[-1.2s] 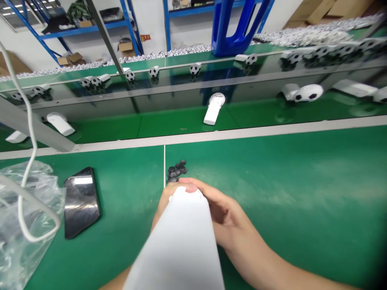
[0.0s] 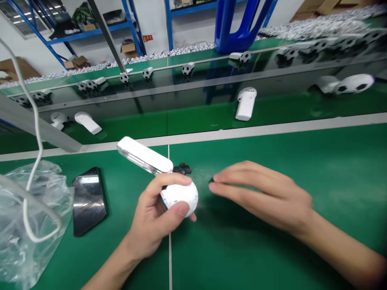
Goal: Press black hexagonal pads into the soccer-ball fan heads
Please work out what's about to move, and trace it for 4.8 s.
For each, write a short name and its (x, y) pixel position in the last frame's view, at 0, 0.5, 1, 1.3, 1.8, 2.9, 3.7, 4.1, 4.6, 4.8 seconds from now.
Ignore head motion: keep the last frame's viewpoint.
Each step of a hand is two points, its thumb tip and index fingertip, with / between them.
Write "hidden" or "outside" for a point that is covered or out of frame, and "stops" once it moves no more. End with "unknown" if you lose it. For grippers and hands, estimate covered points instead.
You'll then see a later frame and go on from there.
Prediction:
white soccer-ball handheld fan: (162, 174) (163, 180) (165, 185) (158, 197) (146, 177) (166, 185) (174, 210) (160, 178) (160, 189) (166, 195)
small black pad: (211, 182) (207, 197) (202, 217) (201, 234) (157, 184) (180, 191) (178, 231) (143, 171) hidden hidden
small black pad: hidden hidden hidden hidden hidden (197, 209) (169, 190) (157, 182) (142, 175) (153, 175)
small black pad: hidden hidden hidden hidden hidden hidden (195, 174) (195, 174) (201, 193) (206, 212)
left hand: (189, 205)/(184, 179) (195, 219)/(202, 189) (203, 223)/(209, 191) (218, 266)/(210, 208) (175, 190)/(165, 166) (191, 208)/(179, 170) (218, 256)/(182, 187) (178, 187)/(162, 169) (165, 183)/(162, 171) (170, 189)/(160, 160)
right hand: (224, 189)/(209, 190) (209, 208)/(199, 212) (195, 223)/(197, 180) (188, 237)/(183, 188) (194, 180)/(186, 167) (204, 210)/(200, 212) (190, 240)/(184, 189) (200, 178)/(192, 171) (205, 186)/(196, 185) (225, 221)/(211, 222)

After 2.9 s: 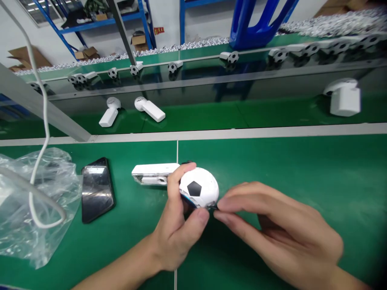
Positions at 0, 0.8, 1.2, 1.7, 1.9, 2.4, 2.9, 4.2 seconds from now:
white soccer-ball handheld fan: (179, 180) (188, 208) (173, 173) (174, 184) (180, 191) (204, 193) (206, 196) (178, 219)
small black pad: (194, 188) (192, 229) (155, 164) hidden hidden hidden hidden hidden
small black pad: (213, 209) (182, 186) (169, 177) (156, 168) (167, 169) (199, 187) (202, 187) hidden
small black pad: hidden (208, 172) (208, 172) (218, 192) (228, 213) (221, 213) (222, 215) (173, 160)
left hand: (205, 207)/(193, 166) (236, 260)/(196, 184) (193, 184)/(174, 164) (181, 178)/(174, 166) (185, 185)/(173, 155) (213, 214)/(206, 165) (214, 210)/(215, 174) (185, 170)/(173, 149)
right hand: (220, 210)/(217, 212) (203, 239)/(204, 186) (211, 177)/(203, 168) (217, 185)/(206, 184) (243, 224)/(231, 224) (217, 210)/(229, 214) (203, 227)/(205, 166) (205, 188)/(197, 186)

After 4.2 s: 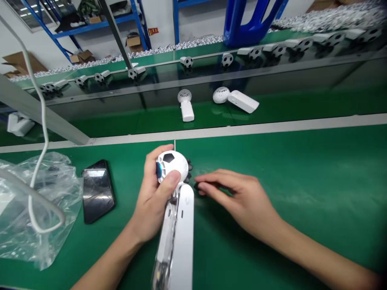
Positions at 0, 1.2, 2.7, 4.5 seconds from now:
white soccer-ball handheld fan: (175, 213) (206, 226) (300, 98) hidden
small black pad: (169, 158) (209, 184) hidden hidden
left hand: (180, 167)/(170, 148) (219, 210)/(212, 173) (194, 186)/(197, 160) (199, 184)/(201, 164)
right hand: (201, 184)/(193, 182) (193, 210)/(187, 183) (288, 111)/(281, 117) (228, 206)/(216, 202)

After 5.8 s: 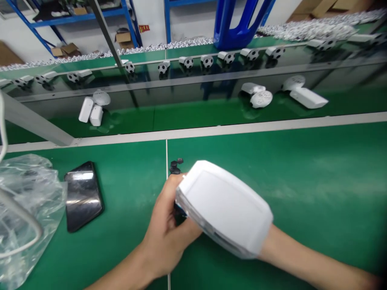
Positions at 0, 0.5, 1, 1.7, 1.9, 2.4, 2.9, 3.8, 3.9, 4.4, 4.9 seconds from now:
white soccer-ball handheld fan: (221, 205) (160, 154) (165, 156) (171, 161) (171, 162) (165, 152) (144, 158) (170, 176) (170, 176) (170, 176) (177, 179)
small black pad: (180, 180) (166, 166) (175, 170) (184, 178) (183, 180) (179, 171) hidden hidden hidden hidden hidden
small black pad: hidden hidden hidden (197, 197) (195, 196) hidden hidden (174, 179) (175, 179) (183, 179) (188, 183)
small black pad: hidden hidden hidden hidden hidden hidden (186, 179) (206, 205) (207, 203) (197, 197) hidden
left hand: (212, 204)/(204, 187) (179, 168)/(179, 164) (187, 180)/(184, 174) (197, 190)/(194, 177) (193, 192)/(193, 175) (187, 178)/(179, 170) (138, 150)/(148, 143) (184, 196)/(178, 159) (184, 194)/(177, 158) (189, 196)/(182, 159) (196, 201)/(194, 165)
right hand: (196, 200)/(176, 189) (205, 181)/(197, 179) (207, 182)/(193, 178) (192, 197)/(190, 163) (188, 199)/(182, 164) (188, 185)/(182, 159) (185, 190)/(179, 190) (219, 210)/(205, 214) (217, 206)/(207, 211) (199, 201)/(197, 194) (190, 208)/(187, 163)

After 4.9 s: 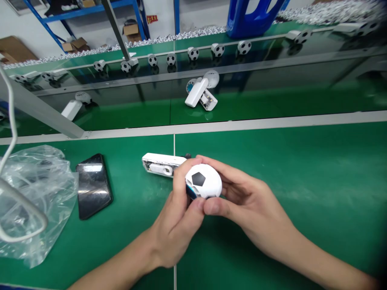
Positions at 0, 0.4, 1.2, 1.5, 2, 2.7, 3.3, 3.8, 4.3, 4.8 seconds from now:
white soccer-ball handheld fan: (187, 174) (185, 177) (169, 182) (191, 192) (198, 180) (198, 191) (179, 212) (183, 213) (198, 219) (205, 221)
small black pad: (198, 179) (196, 186) hidden hidden hidden hidden hidden hidden hidden hidden
small black pad: hidden hidden (161, 147) (190, 162) (196, 168) (200, 177) hidden hidden hidden hidden
small black pad: hidden hidden (209, 178) (208, 190) (211, 188) (188, 170) (171, 156) (175, 154) (193, 170) (201, 172)
small black pad: hidden hidden hidden hidden hidden hidden hidden (218, 173) (216, 201) (207, 193)
left hand: (207, 199)/(205, 161) (224, 212)/(204, 165) (180, 159)/(169, 146) (195, 176)/(193, 157) (202, 184)/(201, 162) (220, 207)/(196, 163) (184, 166)/(172, 151) (186, 166)/(174, 146) (196, 186)/(191, 156) (205, 186)/(197, 156)
right hand: (201, 205)/(198, 158) (197, 207)/(196, 161) (208, 176)/(204, 173) (210, 188)/(210, 183) (203, 196)/(206, 159) (212, 189)/(200, 153) (193, 183)/(193, 183) (222, 184)/(206, 185) (231, 211)/(213, 223) (203, 198)/(214, 192)

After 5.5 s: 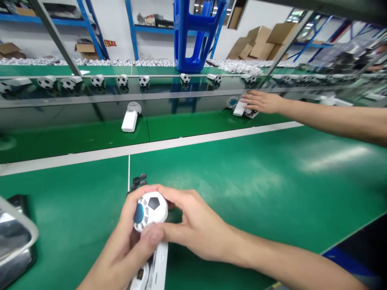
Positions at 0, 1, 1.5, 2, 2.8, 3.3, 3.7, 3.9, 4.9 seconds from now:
white soccer-ball handheld fan: (151, 235) hidden (165, 108) (202, 109) stops
white soccer-ball handheld fan: hidden hidden hidden hidden (36, 161) (124, 181) (136, 191) (127, 187) (173, 205)
small black pad: hidden hidden hidden hidden (139, 178) (160, 200) (158, 213) hidden hidden
left hand: (155, 214)/(155, 189) (127, 198)/(130, 182) (140, 204)/(147, 200) (147, 204)/(150, 203) (53, 182)/(94, 171) (131, 191)/(143, 183) (144, 208)/(154, 188) (140, 206)/(148, 185) (158, 221)/(161, 188)
right hand: (137, 239)/(138, 208) (179, 104)/(182, 92) (180, 113)/(182, 105) (277, 124)/(283, 117) (145, 174)/(135, 172) (175, 209)/(155, 212) (170, 219)/(146, 217) (170, 202)/(136, 197) unknown

